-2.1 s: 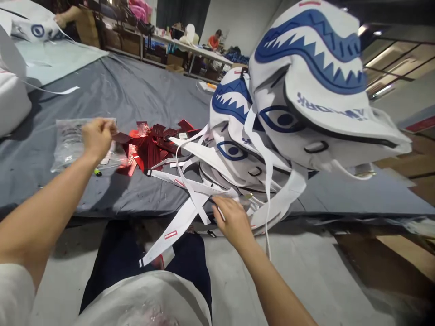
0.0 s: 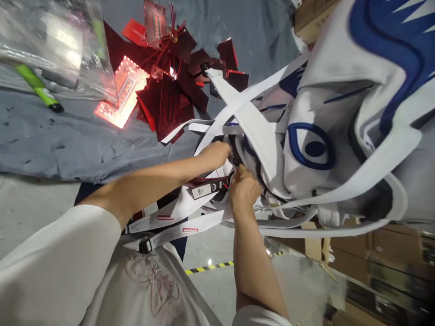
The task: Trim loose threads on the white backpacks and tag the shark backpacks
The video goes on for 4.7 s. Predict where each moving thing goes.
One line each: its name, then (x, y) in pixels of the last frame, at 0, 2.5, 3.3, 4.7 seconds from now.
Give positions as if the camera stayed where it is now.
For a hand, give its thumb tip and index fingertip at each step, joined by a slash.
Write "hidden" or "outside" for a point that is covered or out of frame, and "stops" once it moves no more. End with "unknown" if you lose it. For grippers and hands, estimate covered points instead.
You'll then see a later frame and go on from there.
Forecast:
red foil hang tag with barcode label: (207, 187) (192, 166) (191, 181) (198, 158)
left hand: (226, 156)/(228, 161) (230, 154)/(233, 155) (238, 165)/(239, 163) (232, 156)/(231, 160)
right hand: (239, 171)/(239, 165) (236, 160)/(236, 163) (241, 166)/(237, 168) (236, 167)/(228, 160)

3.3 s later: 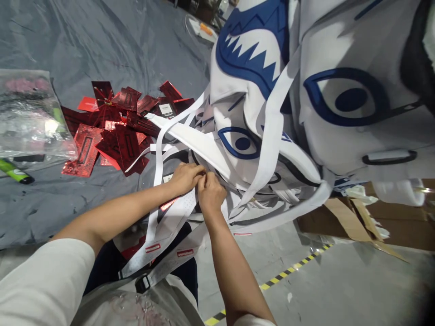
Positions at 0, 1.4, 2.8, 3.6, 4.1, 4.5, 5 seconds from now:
red foil hang tag with barcode label: (167, 203) (166, 180) (193, 168) (173, 169) (160, 170) stops
left hand: (201, 176)/(205, 173) (194, 169)/(196, 173) (199, 180)/(198, 181) (198, 174)/(195, 174) stops

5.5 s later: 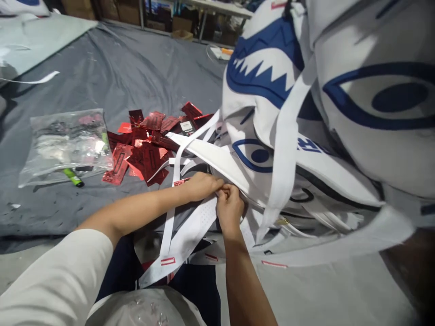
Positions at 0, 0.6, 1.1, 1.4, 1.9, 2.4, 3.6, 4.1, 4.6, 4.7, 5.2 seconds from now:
red foil hang tag with barcode label: (181, 183) (179, 184) (180, 184) (180, 183) hidden hidden (182, 199) stops
white shark backpack: (265, 116) (265, 116) (265, 116) (265, 116) (265, 116) (265, 116) (265, 116) (265, 116) (251, 134) (251, 136) (254, 131)
left hand: (216, 188)/(214, 188) (216, 187)/(217, 186) (214, 189)/(214, 190) (213, 187)/(213, 188) (215, 189)/(214, 188) (218, 192)/(218, 192) (122, 143)/(125, 145) unknown
right hand: (221, 190)/(221, 188) (221, 191)/(221, 189) (223, 192)/(221, 190) (223, 192)/(220, 188) (224, 193)/(219, 190) (227, 195)/(224, 192) (143, 132)/(147, 134) (241, 198)/(240, 203) (262, 202)/(253, 201) (263, 202)/(252, 201) (261, 199)/(256, 202)

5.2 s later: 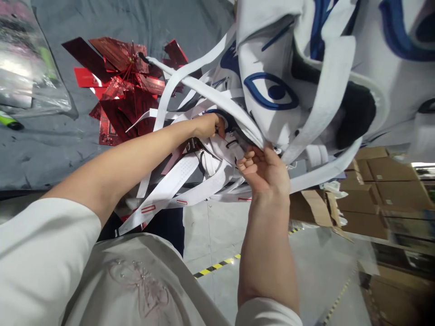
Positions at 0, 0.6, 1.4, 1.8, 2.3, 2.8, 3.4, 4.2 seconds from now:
red foil hang tag with barcode label: hidden hidden (193, 149) (227, 160) (225, 170) (232, 169) stops
white shark backpack: (280, 62) (283, 63) (285, 53) (287, 39) stops
left hand: (211, 135)/(222, 137) (210, 130)/(220, 132) (234, 144)/(233, 150) (231, 143)/(239, 137) (240, 150)/(235, 155) (244, 150)/(243, 152) (243, 154)/(241, 157) (240, 153)/(239, 155)
right hand: (262, 146)/(260, 148) (267, 141)/(262, 147) (250, 155)/(243, 152) (256, 160)/(248, 156) (259, 147)/(249, 145) (253, 157)/(244, 144) (258, 156)/(249, 158) (255, 157)/(244, 157)

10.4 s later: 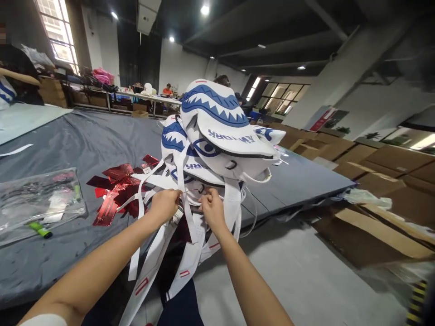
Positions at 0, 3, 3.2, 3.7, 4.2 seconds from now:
red foil hang tag with barcode label: (179, 226) hidden (192, 220) (187, 223) (185, 227)
left hand: (176, 197)/(182, 195) (198, 202)/(199, 199) (198, 202)/(198, 201) (195, 203)/(197, 202) (194, 201)/(195, 202)

